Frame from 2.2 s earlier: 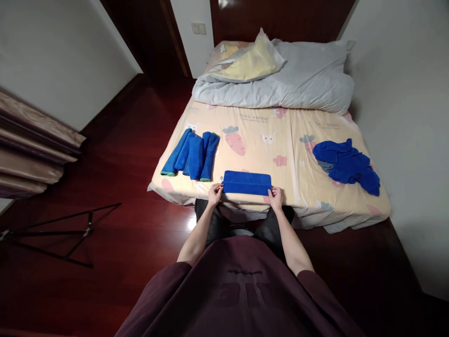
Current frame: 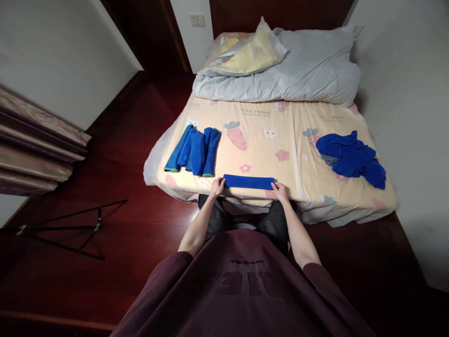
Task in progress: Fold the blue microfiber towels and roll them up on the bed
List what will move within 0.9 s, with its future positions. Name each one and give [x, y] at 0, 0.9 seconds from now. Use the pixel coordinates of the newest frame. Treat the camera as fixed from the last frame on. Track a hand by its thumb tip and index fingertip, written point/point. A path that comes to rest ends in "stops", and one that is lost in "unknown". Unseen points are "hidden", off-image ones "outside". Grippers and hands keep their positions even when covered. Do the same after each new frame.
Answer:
left hand: [226, 178]/[226, 181] [240, 186]/[242, 175]
right hand: [272, 182]/[272, 187] [251, 183]/[250, 176]

